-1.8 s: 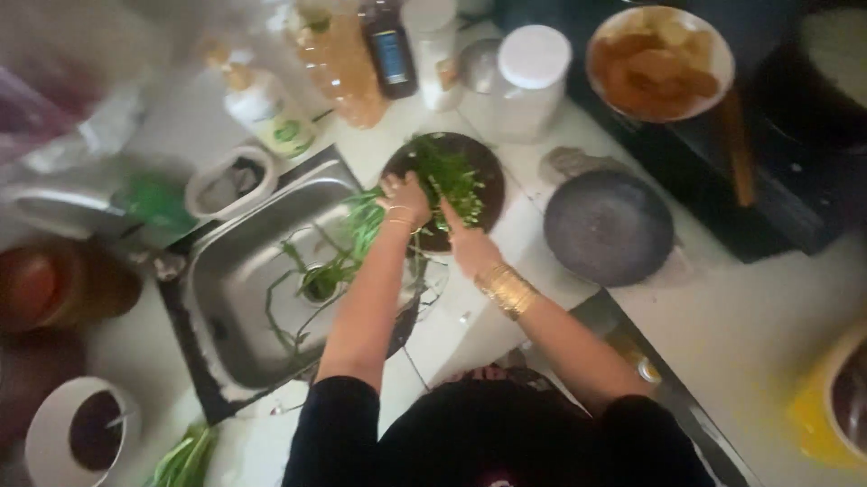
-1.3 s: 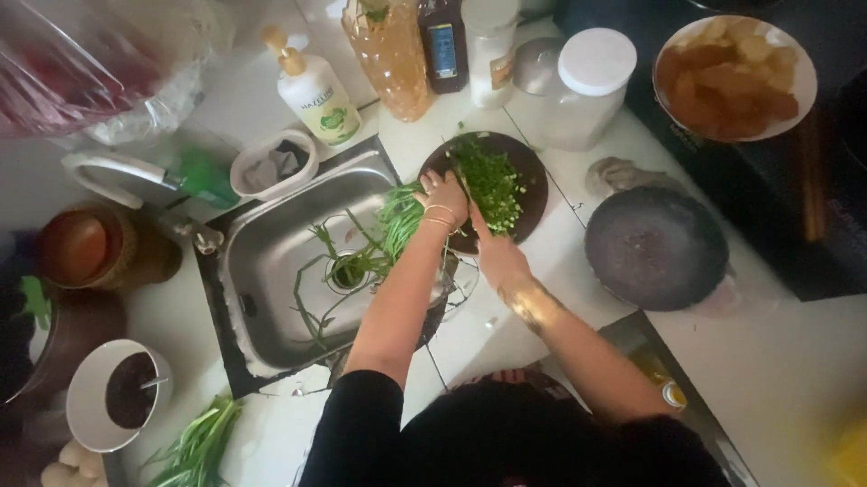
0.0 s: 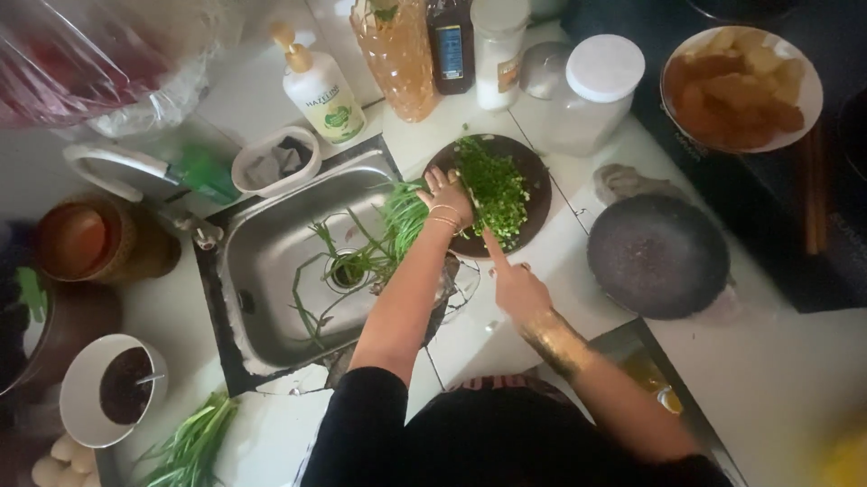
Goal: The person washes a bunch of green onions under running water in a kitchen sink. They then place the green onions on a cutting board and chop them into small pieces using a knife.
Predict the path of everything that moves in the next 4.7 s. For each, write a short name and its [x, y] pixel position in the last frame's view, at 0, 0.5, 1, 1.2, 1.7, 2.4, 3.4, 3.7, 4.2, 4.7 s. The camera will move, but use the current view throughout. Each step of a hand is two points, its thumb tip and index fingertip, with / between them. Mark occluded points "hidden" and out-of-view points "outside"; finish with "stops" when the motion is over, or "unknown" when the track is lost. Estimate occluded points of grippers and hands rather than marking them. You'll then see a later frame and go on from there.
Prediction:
kitchen knife: [478, 216] [471, 210] [464, 187] [483, 205] [465, 178] [461, 185] [456, 215] [454, 192] [466, 223] [447, 189]
bunch of green onions: [413, 207] [410, 209] [408, 213] [415, 208] [410, 212] [409, 215] [405, 226] [404, 226] [405, 222] [400, 219]
left hand: [465, 210]/[451, 172] [454, 217]/[445, 173] [450, 204]/[448, 178] [458, 191]/[460, 168] [475, 203]/[452, 177] [458, 205]/[445, 177] [446, 209]/[433, 182] [449, 204]/[440, 182] [455, 225]/[435, 181] [443, 219]/[437, 190]
right hand: [502, 279]/[487, 231] [495, 269]/[483, 230] [480, 247]/[476, 205] [500, 265]/[494, 220] [483, 242]/[478, 203] [481, 249]/[474, 207] [477, 273]/[464, 231] [475, 252]/[469, 209] [490, 279]/[477, 238] [471, 250]/[463, 211]

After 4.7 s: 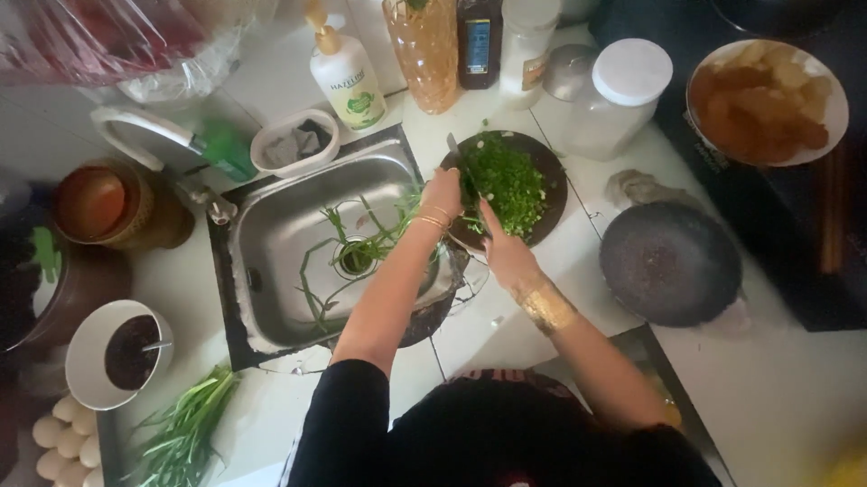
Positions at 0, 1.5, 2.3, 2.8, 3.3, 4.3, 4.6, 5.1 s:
kitchen knife: [469, 180] [494, 205] [489, 221] [481, 199] [475, 182] [457, 189] [471, 199] [477, 195]
left hand: [458, 213]/[454, 183] [478, 201]/[467, 195] [459, 200]/[458, 193] [464, 215]/[460, 200] [456, 203]/[456, 200] stops
right hand: [488, 242]/[483, 204] [517, 270]/[508, 226] [510, 274]/[499, 237] [506, 263]/[496, 220] [496, 249]/[487, 209] [487, 249]/[476, 215] [500, 265]/[490, 224] [496, 254]/[491, 216]

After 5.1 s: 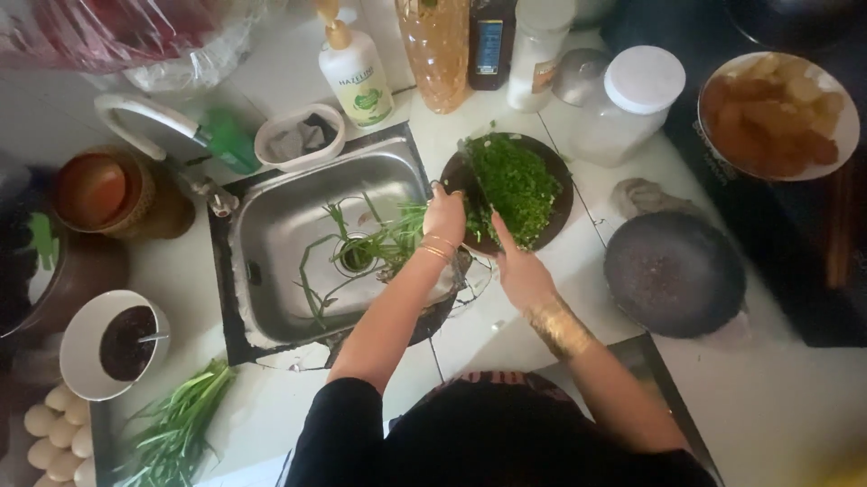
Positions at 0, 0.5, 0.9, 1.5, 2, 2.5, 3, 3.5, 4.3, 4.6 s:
kitchen knife: [482, 191] [482, 190] [479, 194] [469, 184] [470, 194] [474, 209] [476, 210] [487, 194] [471, 207] [480, 183]
right hand: [500, 252]/[496, 213] [502, 251]/[496, 212] [501, 257]/[492, 217] [496, 248]/[487, 209] [495, 257]/[485, 221] [499, 266]/[488, 225] [502, 271]/[491, 227] [506, 255]/[498, 215] [499, 265]/[487, 225] [498, 246]/[492, 203]

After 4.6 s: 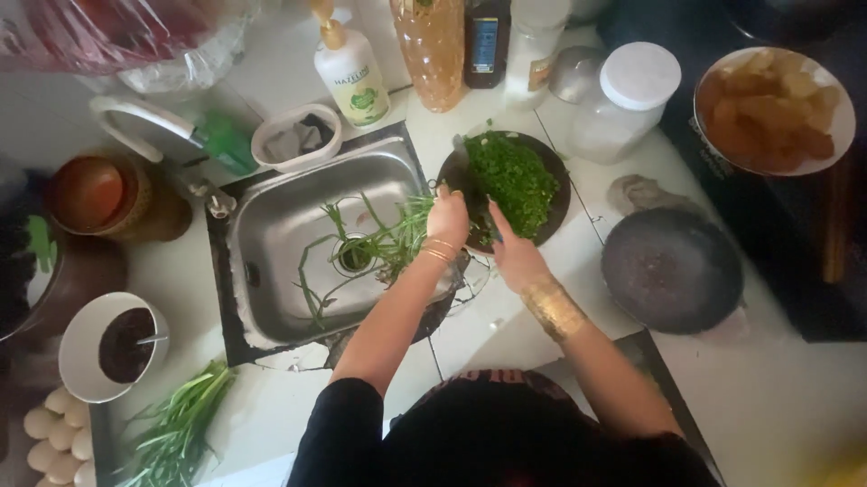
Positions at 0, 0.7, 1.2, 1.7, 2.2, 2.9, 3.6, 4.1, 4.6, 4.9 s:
kitchen knife: [475, 184] [481, 214] [473, 200] [481, 186] [469, 203] [472, 184] [475, 189] [473, 180] [452, 185] [467, 206]
left hand: [453, 204]/[456, 204] [455, 207]/[454, 191] [448, 201]/[451, 201] [461, 198]/[463, 197] [455, 212]/[454, 198] [459, 202]/[457, 201] [450, 208]/[452, 206] [457, 207]/[454, 198] [445, 207]/[442, 207] [438, 210]/[434, 204]
right hand: [494, 247]/[488, 204] [506, 269]/[497, 229] [498, 258]/[492, 221] [506, 256]/[497, 214] [494, 263]/[482, 223] [494, 245]/[486, 208] [499, 252]/[491, 212] [498, 247]/[491, 207] [483, 247]/[474, 213] [494, 262]/[481, 221]

